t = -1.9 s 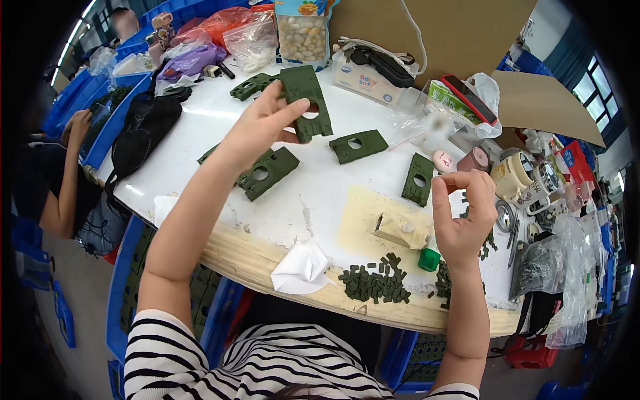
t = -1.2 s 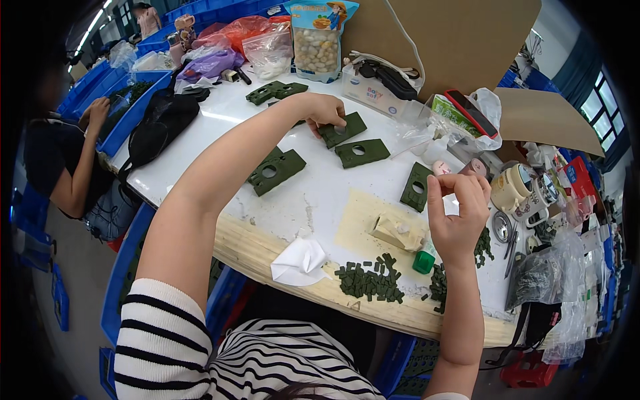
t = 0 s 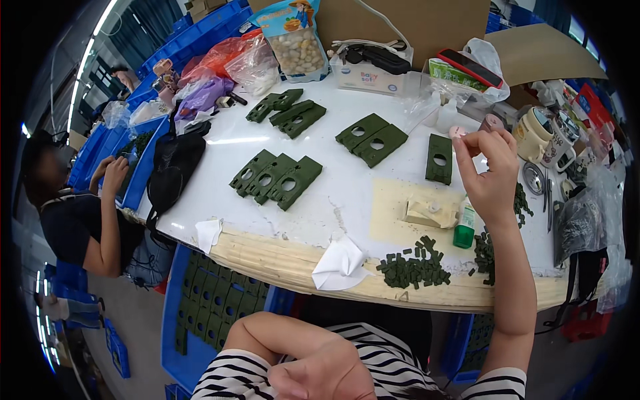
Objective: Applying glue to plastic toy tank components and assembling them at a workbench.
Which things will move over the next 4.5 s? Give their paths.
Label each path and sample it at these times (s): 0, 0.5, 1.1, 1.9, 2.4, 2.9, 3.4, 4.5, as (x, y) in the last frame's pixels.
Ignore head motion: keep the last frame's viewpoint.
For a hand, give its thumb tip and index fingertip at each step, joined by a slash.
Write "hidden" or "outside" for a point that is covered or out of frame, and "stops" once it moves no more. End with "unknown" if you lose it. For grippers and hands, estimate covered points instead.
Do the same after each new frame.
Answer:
green toy tank hull: (295, 182) (295, 182) (295, 182) (295, 182) (294, 180) (348, 206) (385, 174) (362, 169)
left hand: outside outside (420, 389)/(422, 399) (299, 127)/(293, 117) (300, 199)/(287, 185) (340, 228)/(335, 210) (382, 215)/(382, 153) (372, 191)/(372, 151)
right hand: (459, 143)/(466, 152) (453, 142)/(460, 151) (465, 140)/(473, 150) (470, 136)/(476, 144) (471, 136)/(476, 145) (395, 233)/(393, 174) (403, 215)/(417, 167) (503, 167)/(505, 166)

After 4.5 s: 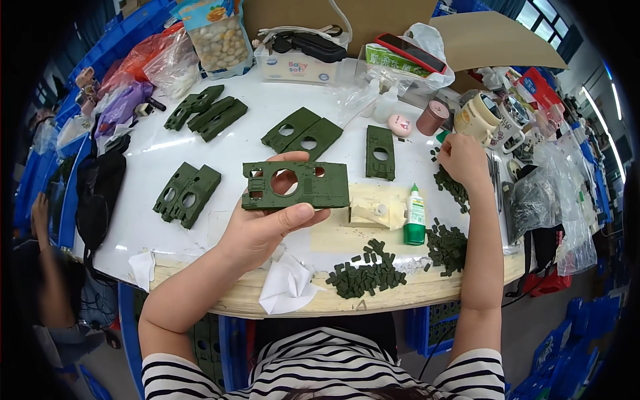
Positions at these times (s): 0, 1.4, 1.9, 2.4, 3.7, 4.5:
green toy tank hull: (296, 185) (302, 209) (306, 216) (312, 222) (313, 225) (273, 166)
small green plastic hatch: hidden (359, 190) (355, 201) (351, 202) (345, 206) hidden
left hand: (310, 207)/(304, 156) (327, 235)/(318, 176) (329, 241)/(324, 182) (333, 249)/(332, 192) (332, 251)/(332, 197) (284, 175)/(286, 128)
right hand: (446, 152)/(448, 152) (366, 194)/(359, 181) (362, 206)/(358, 195) (359, 212)/(357, 205) (354, 213)/(363, 207) (343, 278)/(344, 269)

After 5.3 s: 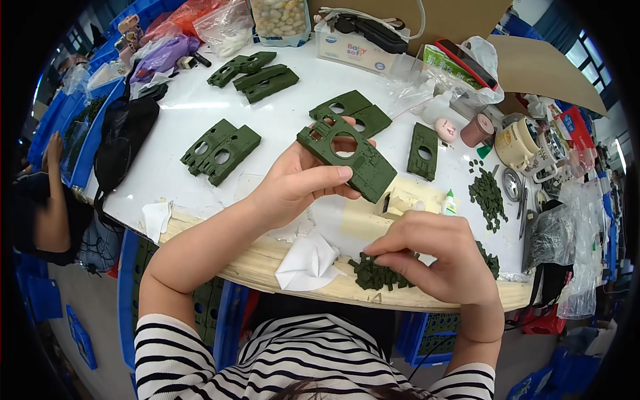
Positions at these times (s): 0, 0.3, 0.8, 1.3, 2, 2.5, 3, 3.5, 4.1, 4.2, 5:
green toy tank hull: (348, 156) (350, 161) (371, 222) (374, 227) (379, 223) (377, 223) (373, 224) (366, 236) (363, 223) (362, 222) (364, 232)
small green rectangular plastic piece: (369, 257) (399, 201) (412, 194) (403, 203) (377, 215) (374, 215) (368, 218) hidden hidden hidden hidden
left hand: (348, 168)/(355, 122) (350, 178)/(358, 126) (366, 244)/(389, 184) (367, 247)/(391, 193) (376, 256)/(396, 203) (375, 256)/(394, 197) (369, 260)/(391, 198) (363, 260)/(375, 196) (359, 246)/(367, 178) (361, 245)/(365, 177) (345, 212)/(374, 236)
right hand: (384, 261)/(376, 249) (405, 209)/(396, 191) (417, 197)/(412, 189) (409, 207)/(405, 206) (384, 226)/(392, 218) (383, 225)/(391, 217) (378, 226)/(389, 220) (525, 381)/outside (568, 334)/(516, 394) (568, 333)/(510, 396) (406, 281)/(412, 177)

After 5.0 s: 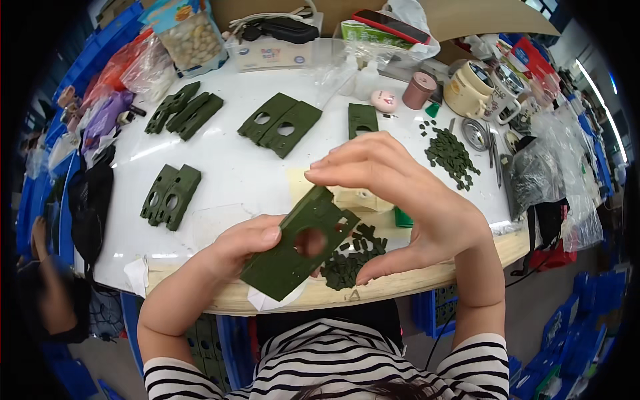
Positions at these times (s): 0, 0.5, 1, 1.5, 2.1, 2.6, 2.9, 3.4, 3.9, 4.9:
green toy tank hull: (300, 243) (295, 197) (283, 205) (290, 217) (283, 204) (275, 194) (274, 187) (256, 167) (260, 173) (278, 174)
small green rectangular plastic piece: hidden hidden hidden hidden hidden hidden (435, 180) (341, 162) (349, 160) (323, 204)
left hand: (274, 229)/(326, 238) (321, 238)/(317, 157) (310, 237)/(308, 165) (317, 250)/(314, 181) (301, 236)/(308, 167) (287, 221)/(301, 158) (286, 213)/(301, 152) (260, 180)/(287, 138) (263, 185)/(289, 145) (291, 197)/(294, 142)
right hand: (360, 280)/(321, 175) (332, 223)/(344, 166) (341, 209)/(339, 177) (342, 207)/(341, 185) (413, 150)/(404, 140) (432, 196)/(437, 195) (438, 176)/(443, 176) (348, 169)/(336, 152) (355, 163)/(345, 151) (332, 209)/(335, 202)

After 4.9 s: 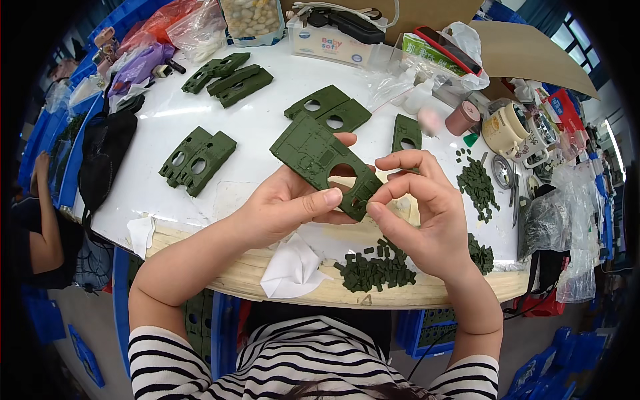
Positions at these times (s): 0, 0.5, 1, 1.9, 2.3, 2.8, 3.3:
green toy tank hull: (327, 164) (328, 167) (328, 165) (321, 159) (318, 158) (323, 156) (264, 83)
small green rectangular plastic piece: (366, 205) (361, 207) (359, 208) (356, 195) (354, 194) (358, 194) hidden
left hand: (340, 191)/(346, 137) (342, 193)/(349, 139) (341, 195)/(349, 140) (333, 187)/(338, 128) (332, 183)/(335, 126) (327, 171)/(336, 121) (253, 82)/(265, 77)
right hand: (374, 211)/(378, 205) (371, 214)/(373, 208) (368, 213)/(376, 205) (367, 211)/(371, 193) (363, 210)/(367, 192) (354, 224)/(369, 192) (427, 154)/(434, 156)

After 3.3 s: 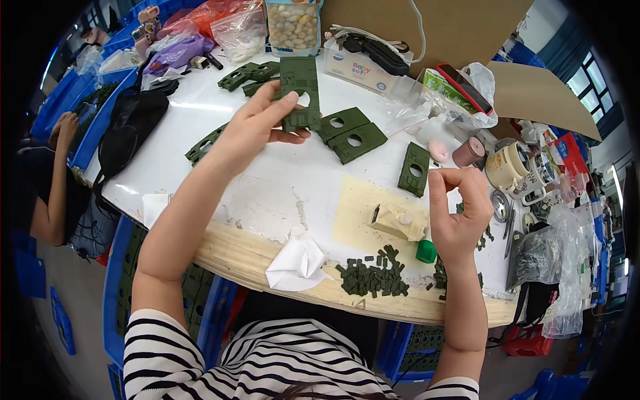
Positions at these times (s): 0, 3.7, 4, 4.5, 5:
green toy tank hull: (300, 95) (318, 115) stops
green toy tank hull: hidden (259, 163) (316, 241) (286, 233) (309, 194)
left hand: (291, 92)/(300, 89) (242, 190)/(237, 174) (289, 260)/(289, 234) (288, 266)/(294, 195) (315, 218)/(318, 164)

